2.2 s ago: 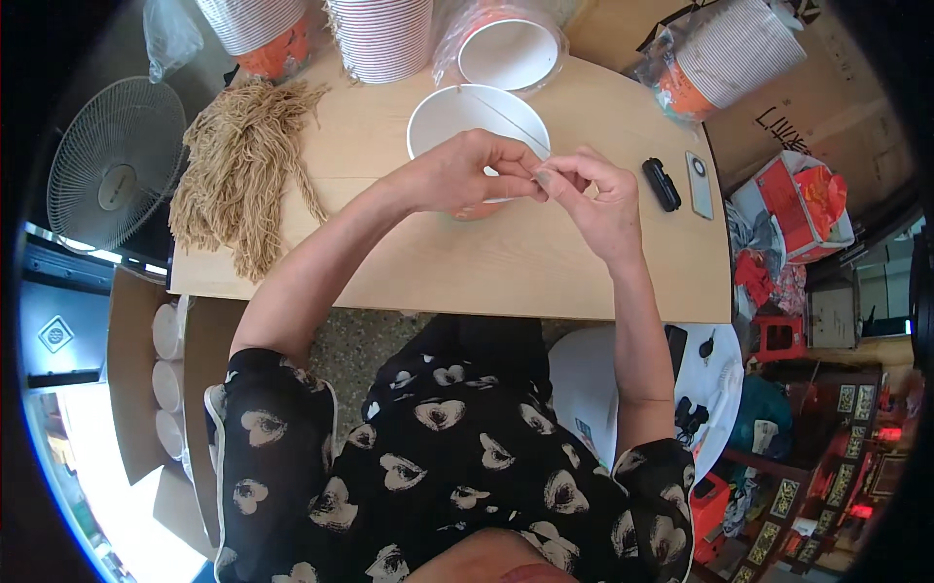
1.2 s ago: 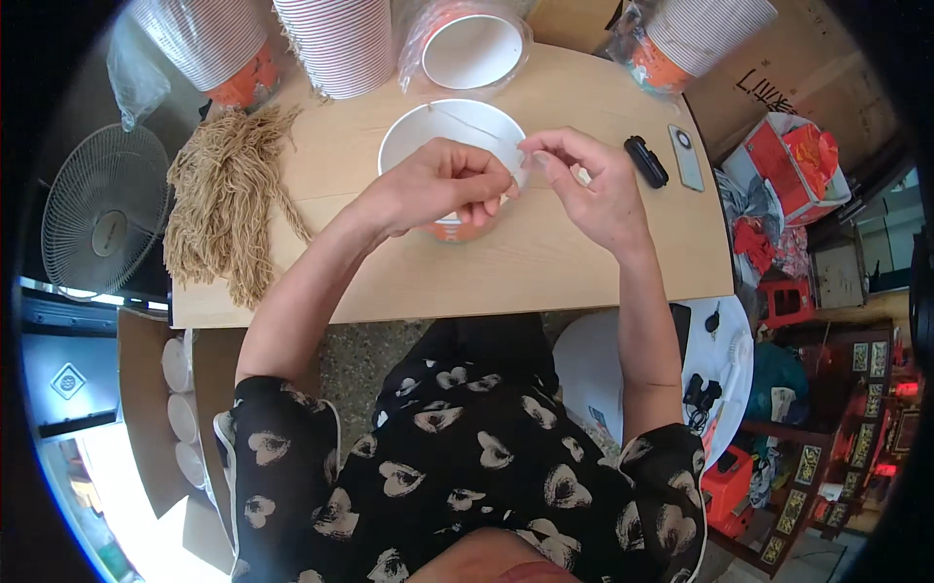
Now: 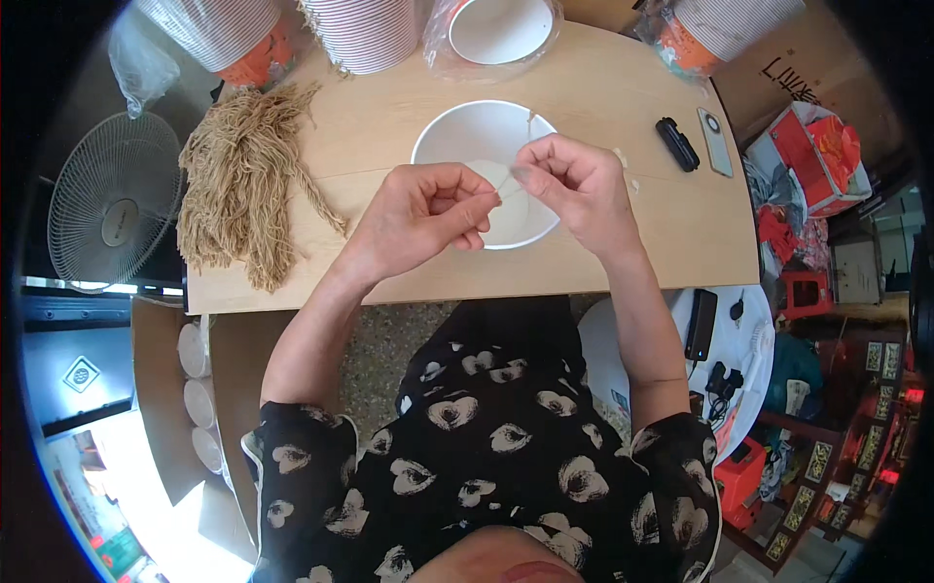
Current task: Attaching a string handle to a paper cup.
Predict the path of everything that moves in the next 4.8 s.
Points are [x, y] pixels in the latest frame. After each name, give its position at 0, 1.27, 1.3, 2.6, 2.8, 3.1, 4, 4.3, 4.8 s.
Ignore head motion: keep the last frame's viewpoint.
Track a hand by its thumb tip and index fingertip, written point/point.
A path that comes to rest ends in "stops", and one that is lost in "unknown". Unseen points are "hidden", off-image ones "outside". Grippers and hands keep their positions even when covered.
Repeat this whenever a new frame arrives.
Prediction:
left hand: [491, 200]/[493, 205] [486, 190]/[491, 199] [486, 189]/[492, 199] [491, 203]/[500, 191] [487, 199]/[494, 186] [483, 194]/[488, 166] [480, 184]/[488, 188] [481, 176]/[490, 181] [480, 177]/[490, 179]
right hand: [520, 171]/[517, 166] [517, 192]/[520, 179] [520, 195]/[524, 182] [515, 192]/[513, 191] [514, 182]/[513, 187] [503, 179]/[501, 186] [512, 157]/[504, 151] [501, 199]/[517, 183] [500, 191]/[508, 184]

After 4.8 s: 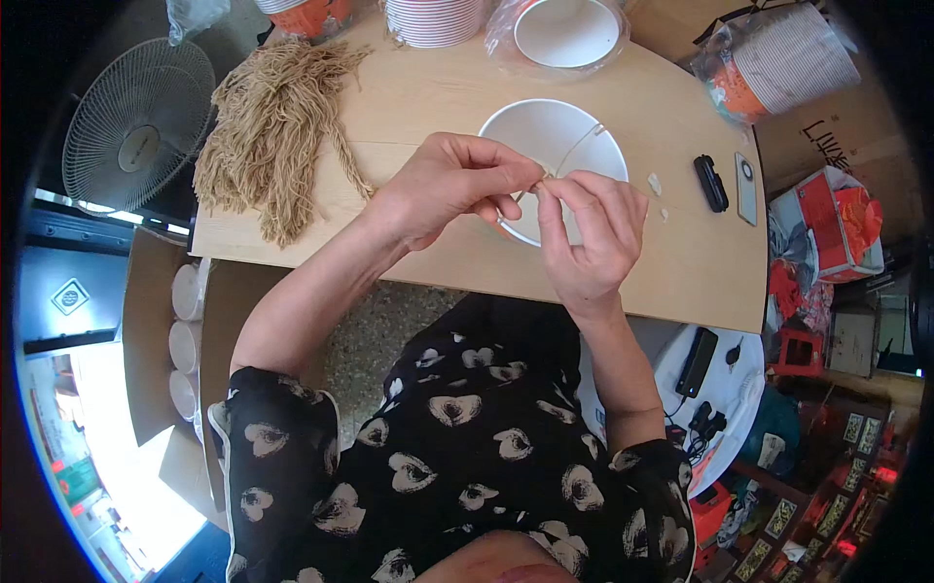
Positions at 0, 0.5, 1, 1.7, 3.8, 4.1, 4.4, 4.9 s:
left hand: [528, 173]/[536, 178] [532, 176]/[536, 176] [530, 179]/[536, 178] [532, 185]/[536, 179] [533, 195]/[541, 184] [525, 197]/[527, 184] [529, 182]/[534, 179] [543, 176]/[546, 177]
right hand: [544, 191]/[556, 187] [545, 193]/[557, 190] [549, 194]/[556, 191] [552, 193]/[556, 191] [598, 172]/[575, 151] [590, 176]/[567, 161] [596, 176]/[584, 160] [580, 177]/[579, 159]

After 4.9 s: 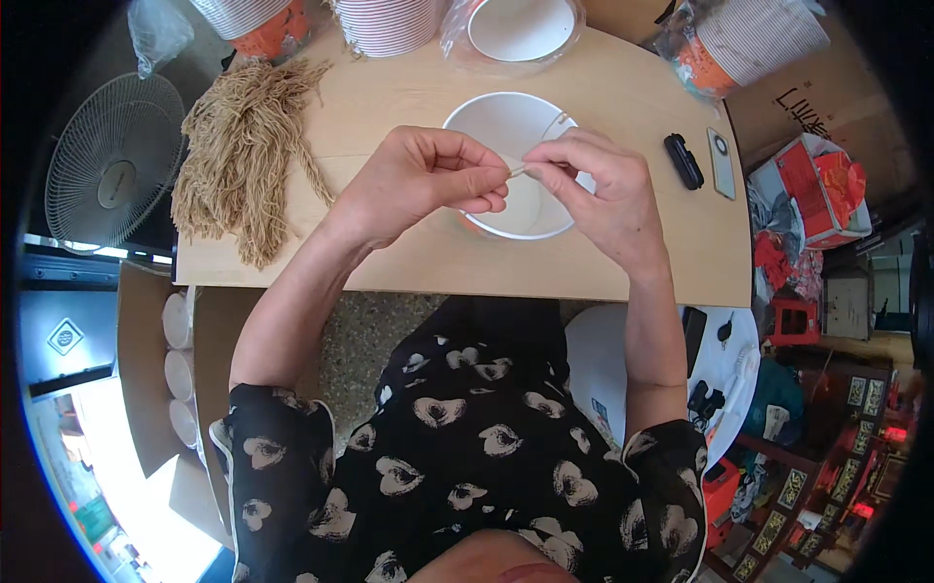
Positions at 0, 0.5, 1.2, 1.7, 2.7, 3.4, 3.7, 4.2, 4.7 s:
tan twine string handle: [520, 169] [528, 166] [519, 170] [522, 159] [527, 152] [525, 166] [522, 168] [524, 170] [522, 190]
left hand: [499, 172]/[504, 172] [505, 177]/[518, 181] [502, 173]/[509, 139] [498, 184]/[513, 148] [499, 169]/[511, 178] [506, 175]/[513, 183] [507, 175]/[514, 183] [507, 176]/[516, 181] [502, 188]/[509, 187]
right hand: [538, 169]/[535, 151] [545, 157]/[546, 150] [520, 159]/[515, 162] [548, 126]/[537, 119] [539, 176]/[533, 118] [539, 176]/[536, 162] [533, 183]/[530, 159] [539, 180]/[533, 167] [533, 213]/[541, 209]

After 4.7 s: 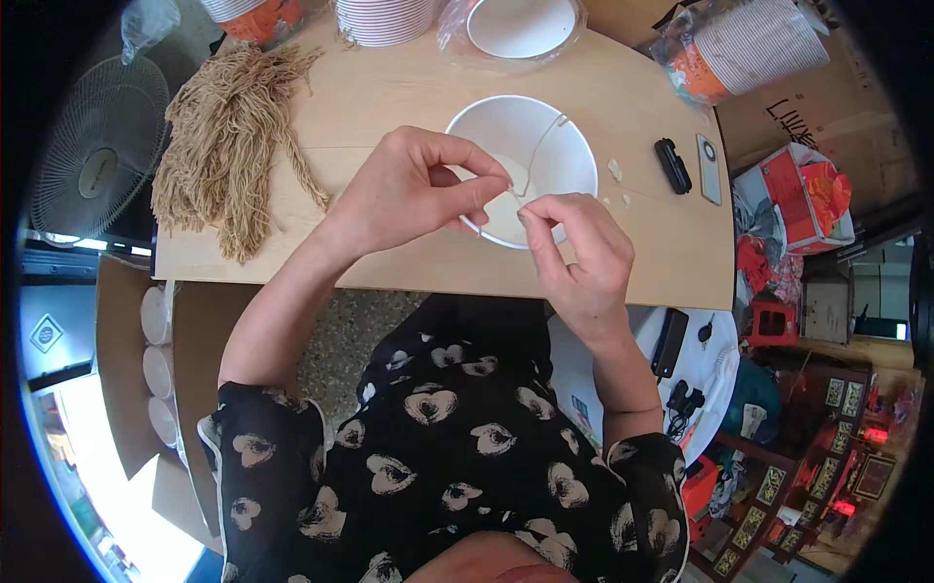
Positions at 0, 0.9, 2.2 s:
left hand: [501, 190]/[507, 189] [510, 190]/[519, 208] [494, 200]/[504, 195]
right hand: [530, 216]/[540, 213] [548, 234]/[552, 229] [519, 207]/[519, 194]

